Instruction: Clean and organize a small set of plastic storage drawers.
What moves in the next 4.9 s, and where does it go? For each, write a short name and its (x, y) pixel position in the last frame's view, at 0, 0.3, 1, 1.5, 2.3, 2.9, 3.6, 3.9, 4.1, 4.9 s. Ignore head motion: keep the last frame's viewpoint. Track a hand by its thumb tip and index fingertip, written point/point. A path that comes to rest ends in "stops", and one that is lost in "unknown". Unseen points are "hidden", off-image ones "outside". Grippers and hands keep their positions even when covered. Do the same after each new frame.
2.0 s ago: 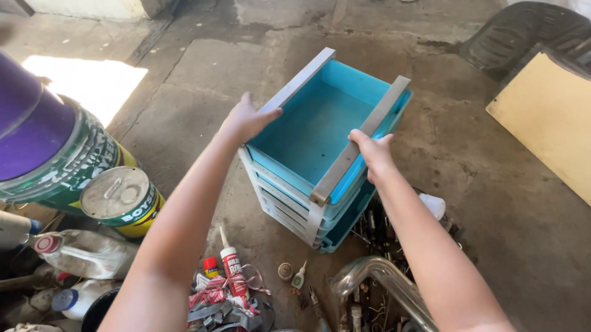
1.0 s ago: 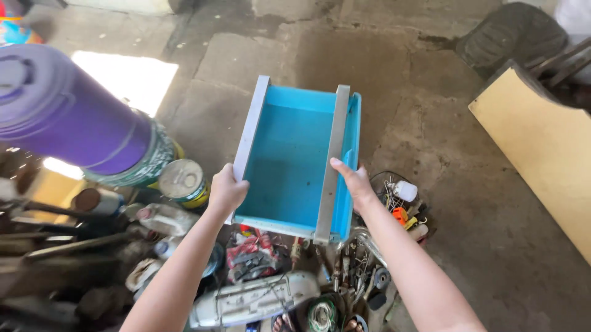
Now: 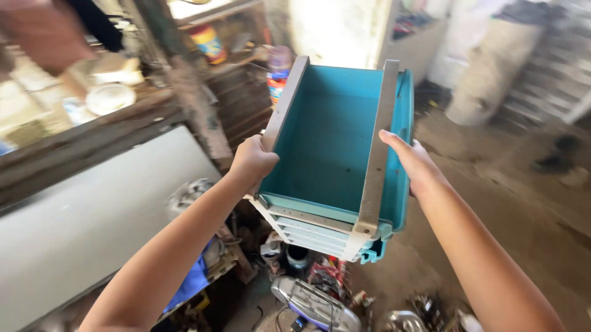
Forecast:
blue plastic drawer unit with grey frame: (328, 171) (213, 164) outside outside outside outside outside outside outside outside
blue plastic drawer: (334, 143) (245, 131) outside outside outside outside outside outside outside outside
blue plastic drawer: (374, 251) (299, 235) (113, 238) (62, 248) (52, 235) (11, 235) (39, 236) (53, 240) (31, 246) outside
blue plastic drawer: hidden hidden hidden hidden hidden hidden (34, 252) (46, 254) (21, 262) outside
left hand: (270, 158)/(271, 152) (178, 156)/(176, 152) outside outside outside outside outside outside outside outside
right hand: (382, 132)/(388, 140) (284, 105)/(290, 111) (28, 117)/(74, 130) outside/(8, 152) outside/(3, 152) outside (79, 157)/(76, 139) (93, 174)/(90, 154) (78, 180)/(77, 157) outside

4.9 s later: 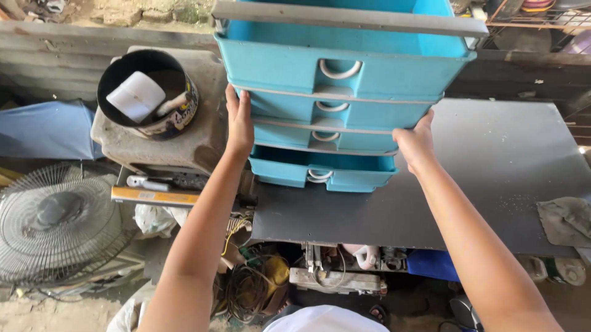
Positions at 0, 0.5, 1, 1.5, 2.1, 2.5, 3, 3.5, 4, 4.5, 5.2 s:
blue plastic drawer unit with grey frame: (334, 97) (345, 94) (345, 107) (359, 91) (342, 110) stops
blue plastic drawer: (342, 44) (357, 40) (358, 54) (372, 49) (377, 10) (372, 31) (408, 98) outside outside outside outside
blue plastic drawer: (321, 168) (330, 159) (331, 161) (338, 164) (353, 138) (353, 138) (353, 138) (353, 138) (353, 138) hidden hidden
blue plastic drawer: (319, 184) (323, 183) (327, 182) (335, 178) (344, 158) (344, 158) (344, 158) (344, 158) (344, 158) hidden hidden
left hand: (243, 92)/(236, 75) (289, 151)/(248, 105) (281, 157)/(259, 125) (284, 152)/(262, 140) (358, 66)/(355, 37) (351, 78)/(347, 58) (386, 166)/(383, 152) outside outside outside outside
right hand: (397, 136)/(423, 103) (398, 158)/(418, 149) (426, 147)/(402, 141) (418, 162)/(392, 157) (405, 54)/(417, 28) (383, 85)/(403, 58) (420, 174)/(449, 151) outside outside outside outside

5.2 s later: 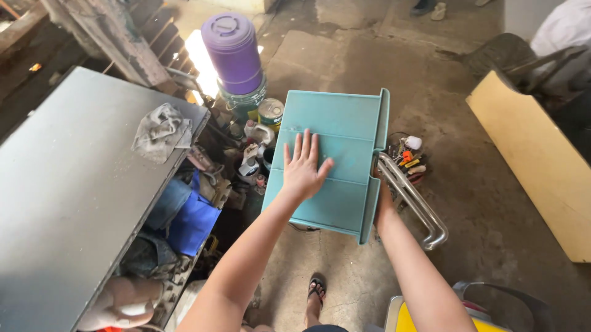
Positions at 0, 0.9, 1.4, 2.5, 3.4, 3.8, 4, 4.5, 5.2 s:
blue plastic drawer: (328, 163) (282, 172) (268, 164) (291, 141) (321, 146) (326, 141) (311, 137) (300, 138) (292, 128)
grey cleaning rag: (163, 133) (163, 133) (163, 133) (271, 111) (353, 83) (309, 75) (308, 128) (295, 94) (284, 94)
left hand: (331, 161)/(313, 134) (238, 169)/(251, 177) (231, 167)/(241, 168) (248, 140)/(266, 142) (270, 138)/(288, 144) (280, 130)/(295, 139) (288, 130)/(296, 139) (280, 131)/(289, 137) (270, 125)/(282, 132)
right hand: (373, 169)/(356, 167) (349, 149)/(348, 145) (188, 142)/(178, 129) (265, 135)/(272, 104) (342, 85)/(350, 79) (300, 93)/(301, 77) (304, 150)/(298, 138) (293, 106)/(292, 90) (282, 105)/(284, 84)

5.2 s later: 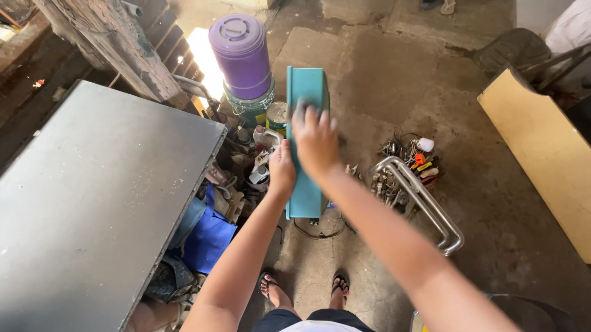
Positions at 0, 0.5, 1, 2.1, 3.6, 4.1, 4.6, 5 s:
blue plastic drawer: (307, 143) (300, 124) (323, 135) (325, 146) (328, 168) (307, 138) (320, 116) (312, 109)
grey cleaning rag: (303, 113) (367, 146) (343, 155) (324, 135) (337, 103) (354, 162) (351, 173) (349, 149)
left hand: (284, 141)/(296, 147) (263, 140)/(281, 138) (278, 144)/(299, 148) (278, 148)/(297, 147) (313, 162)/(315, 174) (322, 155)/(310, 159) (335, 169)/(318, 157) (256, 117)/(252, 106)
right hand: (300, 122)/(303, 99) (364, 150)/(369, 142) (345, 158)/(343, 144) (319, 147)/(320, 134) (334, 112)/(328, 103) (373, 138)/(365, 136) (361, 154)/(363, 153) (362, 141)/(368, 144)

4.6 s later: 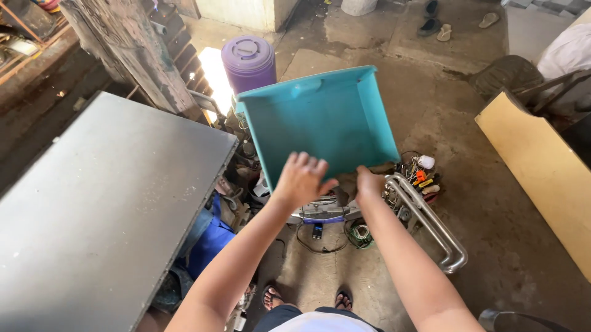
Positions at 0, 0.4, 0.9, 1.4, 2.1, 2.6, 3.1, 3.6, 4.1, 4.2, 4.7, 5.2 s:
blue plastic drawer: (319, 129) (311, 123) (319, 148) (313, 154) (321, 141) (296, 113) (333, 141) (331, 157) (343, 156) (340, 152) (314, 142) (297, 134)
grey cleaning rag: (349, 184) (348, 161) (346, 127) (265, 133) (255, 117) (288, 162) (297, 187) (349, 185) (380, 167) (374, 165) (363, 93) (283, 187)
left hand: (334, 180)/(318, 169) (257, 130)/(253, 120) (258, 143)/(260, 123) (245, 152)/(252, 137) (251, 149)/(257, 121) (234, 141)/(236, 115) (285, 148)/(270, 109) (339, 168)/(311, 135) (291, 165)/(317, 178) (289, 165)/(309, 171) (283, 172)/(302, 163) (282, 174)/(298, 158)
right hand: (358, 166)/(360, 165) (360, 154)/(365, 157) (339, 123)/(357, 108) (274, 144)/(274, 134) (255, 127)/(254, 116) (295, 166)/(294, 160) (300, 190)/(303, 186) (339, 148)/(336, 144) (382, 131)/(370, 127) (377, 127)/(366, 122) (356, 104)/(359, 96) (289, 201)/(281, 189)

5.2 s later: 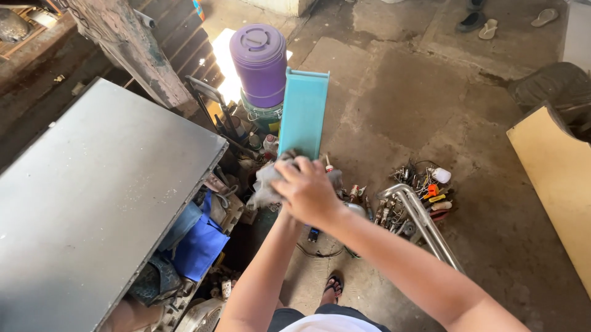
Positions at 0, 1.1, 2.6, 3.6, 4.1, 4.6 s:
blue plastic drawer: (303, 124) (251, 141) (278, 147) (261, 117) (258, 125) (293, 128)
grey cleaning rag: (275, 180) (314, 150) (291, 174) (297, 176) (313, 166) (321, 139)
left hand: (280, 165)/(301, 150) (205, 166)/(229, 161) (263, 143)/(276, 142) (246, 127)/(260, 127) (242, 133)/(252, 126) (252, 137)/(262, 131)
right hand: (280, 196)/(273, 182) (320, 146)/(314, 126) (291, 196)/(285, 181) (295, 196)/(286, 185) (303, 183)/(299, 176) (323, 151)/(326, 133)

